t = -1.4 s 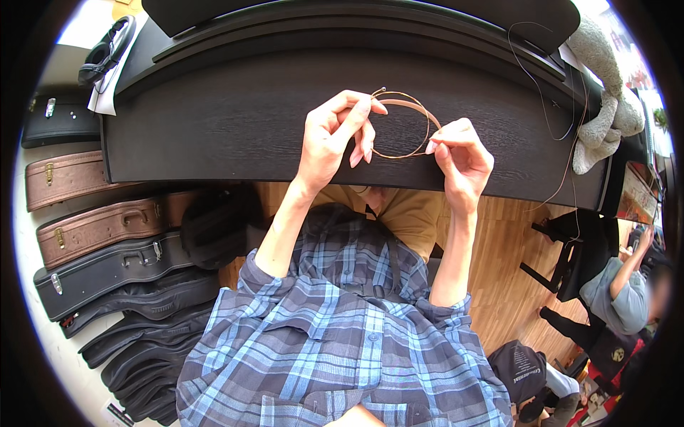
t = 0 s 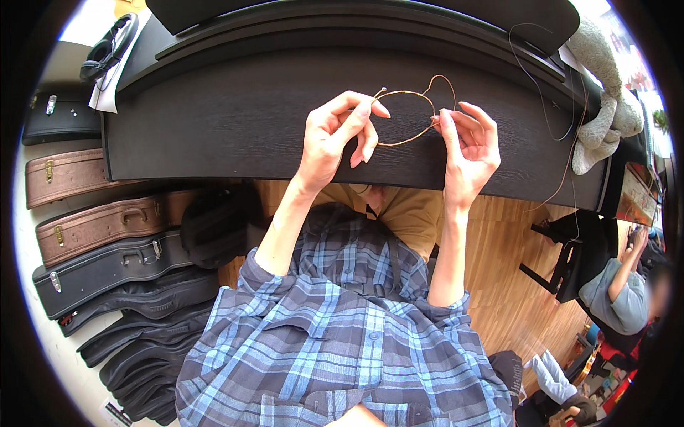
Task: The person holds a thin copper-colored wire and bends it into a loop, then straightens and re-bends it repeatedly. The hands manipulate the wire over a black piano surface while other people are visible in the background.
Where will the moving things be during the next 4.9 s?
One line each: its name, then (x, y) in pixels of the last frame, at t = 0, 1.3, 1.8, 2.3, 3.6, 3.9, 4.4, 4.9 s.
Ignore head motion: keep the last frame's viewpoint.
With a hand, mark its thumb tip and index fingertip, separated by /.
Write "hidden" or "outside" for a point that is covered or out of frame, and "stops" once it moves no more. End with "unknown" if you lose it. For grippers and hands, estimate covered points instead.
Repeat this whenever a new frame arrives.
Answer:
copper-colored coiled guitar string: (403, 117) (402, 115) (418, 123) (409, 127) (407, 133) (405, 130) (404, 121) (397, 116)
left hand: (364, 104)/(383, 113) (368, 108)/(383, 105) (375, 117)/(384, 122) (369, 107)/(376, 118) (380, 122)/(385, 134) (381, 124)/(385, 134) (374, 114)/(380, 112) (366, 119)/(366, 124)
right hand: (441, 118)/(461, 102) (436, 122)/(464, 106) (447, 131)/(467, 109) (426, 140)/(429, 131) (424, 130)/(426, 98) (419, 126)/(429, 92) (427, 120)/(439, 97) (426, 116)/(439, 100)

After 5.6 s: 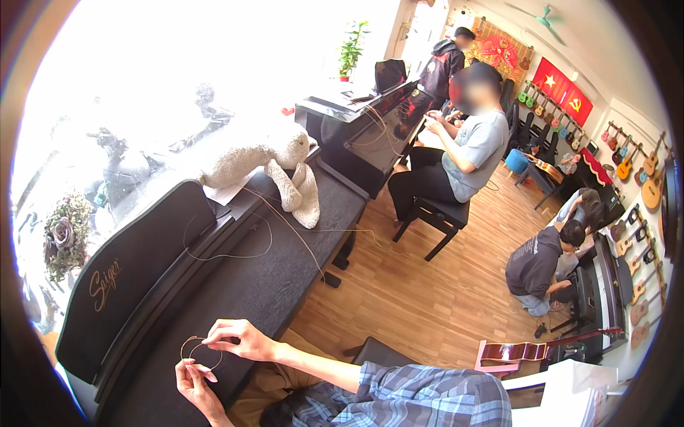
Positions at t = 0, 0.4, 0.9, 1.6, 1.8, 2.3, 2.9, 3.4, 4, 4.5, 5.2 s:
copper-colored coiled guitar string: (201, 354) (203, 355) (203, 353) (203, 353) (203, 354) (208, 361) (215, 362) (220, 362) (215, 358) (216, 360) (222, 352)
left hand: (186, 362)/(191, 361) (183, 365)/(192, 370) (194, 362)/(193, 367) (202, 359)/(195, 365) (200, 358)/(194, 365) (195, 356)/(196, 357) (189, 357)/(194, 345) (197, 356)/(201, 345) (192, 351)/(191, 342) (190, 351)/(190, 344) (211, 357)/(212, 352)
right hand: (213, 349)/(207, 344) (212, 346)/(211, 344) (213, 342)/(212, 339) (213, 342)/(208, 335) (214, 345)/(209, 339) (220, 357)/(215, 349) (215, 353)/(204, 344) (211, 347)/(208, 344) (205, 341)/(210, 342) (203, 351)/(207, 348) (209, 327)/(213, 329)

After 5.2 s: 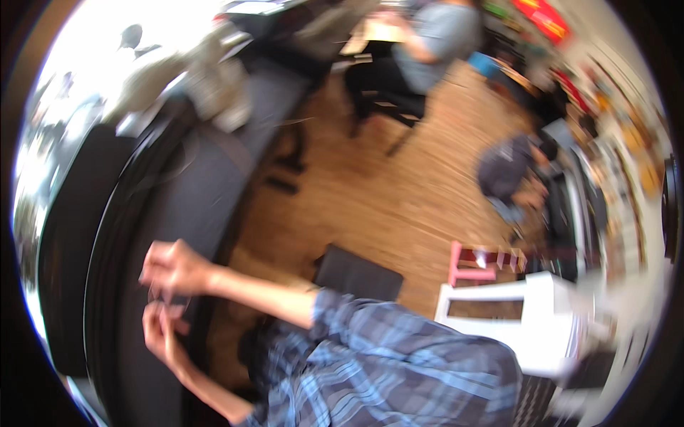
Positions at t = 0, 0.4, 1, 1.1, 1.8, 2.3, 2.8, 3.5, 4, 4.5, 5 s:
copper-colored coiled guitar string: (169, 298) (167, 301) (157, 305) (158, 304) (160, 310) (158, 309) (164, 300) (166, 302) (165, 303) (158, 300) (155, 283)
left hand: (161, 307)/(163, 301) (153, 314)/(155, 303) (151, 328)/(142, 305) (151, 328)/(144, 304) (141, 322)/(141, 305) (141, 321)/(139, 304) (149, 317)/(141, 303) (154, 317)/(146, 302) (152, 319)/(144, 304) (147, 319)/(139, 304) (166, 309)/(147, 296)
right hand: (148, 274)/(153, 275) (154, 266)/(155, 269) (156, 258)/(160, 265) (156, 256)/(161, 264) (165, 292)/(168, 287) (176, 309)/(175, 300) (171, 291)/(171, 286) (165, 282)/(164, 270) (165, 284)/(153, 282) (164, 281)/(147, 265) (165, 283)/(144, 255)

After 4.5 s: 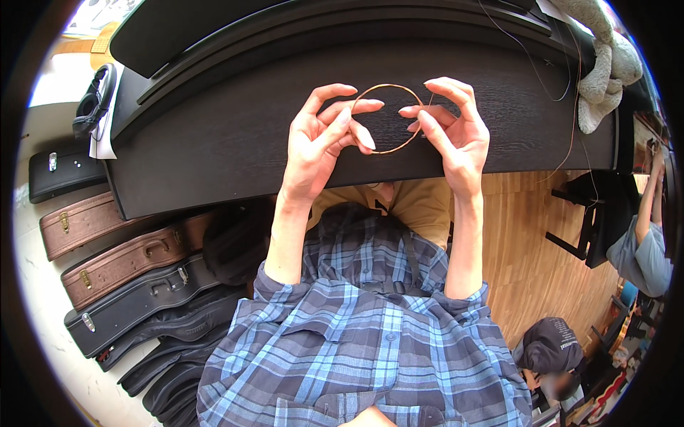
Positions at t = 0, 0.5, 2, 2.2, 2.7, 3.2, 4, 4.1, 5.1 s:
copper-colored coiled guitar string: (387, 118) (408, 105) (392, 91) (389, 91) (391, 93) (389, 93) (382, 93) (384, 92) (406, 87)
left hand: (347, 113)/(350, 86) (381, 135)/(375, 96) unknown
right hand: (419, 117)/(425, 84) (417, 120)/(435, 74) (421, 110)/(424, 88) (416, 113)/(416, 92) (408, 118)/(416, 96) (400, 129)/(413, 99) (415, 117)/(409, 93) (415, 117)/(413, 92) (433, 109)/(444, 98)

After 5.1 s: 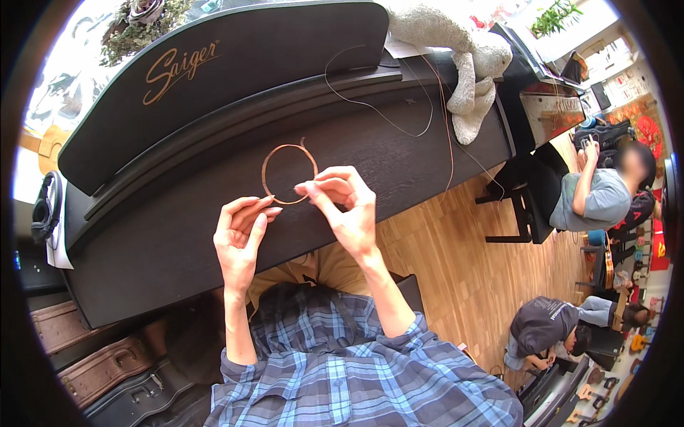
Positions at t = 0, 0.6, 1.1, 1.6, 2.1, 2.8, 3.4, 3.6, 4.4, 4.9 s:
copper-colored coiled guitar string: (290, 174) (339, 145) (299, 176) (318, 140) (320, 125) stops
thin silver guitar string: (374, 109) (374, 109) (374, 109) (374, 109) (374, 109) (374, 109) (374, 109) (374, 109) (405, 151) (448, 173)
left hand: (263, 214)/(256, 197) (272, 219)/(266, 202) (274, 221)/(270, 208) (275, 223)/(270, 210) (275, 223)/(270, 211) (286, 179)/(286, 185) (277, 205)/(275, 214) (281, 213)/(274, 221) (281, 218)/(274, 225) (282, 219)/(274, 224)
right hand: (311, 188)/(318, 176) (340, 169)/(347, 160) (321, 189)/(325, 172) (312, 159)/(328, 157) (328, 166)/(334, 155) (339, 205)/(342, 178) (580, 387)/(613, 360) (531, 206)/(532, 187) (445, 117)/(441, 116) (502, 164)/(499, 163)

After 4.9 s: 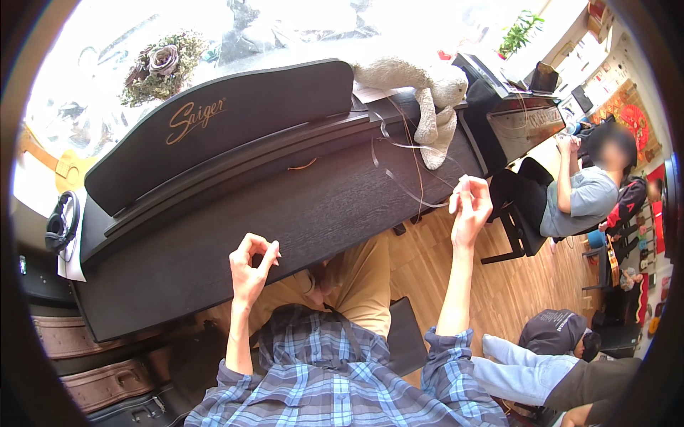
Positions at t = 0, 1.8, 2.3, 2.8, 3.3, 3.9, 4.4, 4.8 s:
thin silver guitar string: (406, 192) (301, 205) (280, 202) (282, 207) (296, 226) (286, 237) (280, 244) (275, 250)
left hand: (277, 245)/(269, 250) (269, 221)/(277, 222) (276, 233)/(280, 229) (272, 228)/(274, 226) (281, 235)/(281, 234) (259, 236)/(261, 232) (254, 229)/(257, 235) (257, 230)/(260, 234)
right hand: (464, 181)/(462, 181) (345, 172)/(336, 167) (353, 179)/(349, 167) (317, 208)/(312, 198) (316, 206)/(310, 196) (268, 244)/(266, 239) (265, 244)/(260, 239) (281, 224)/(276, 224)

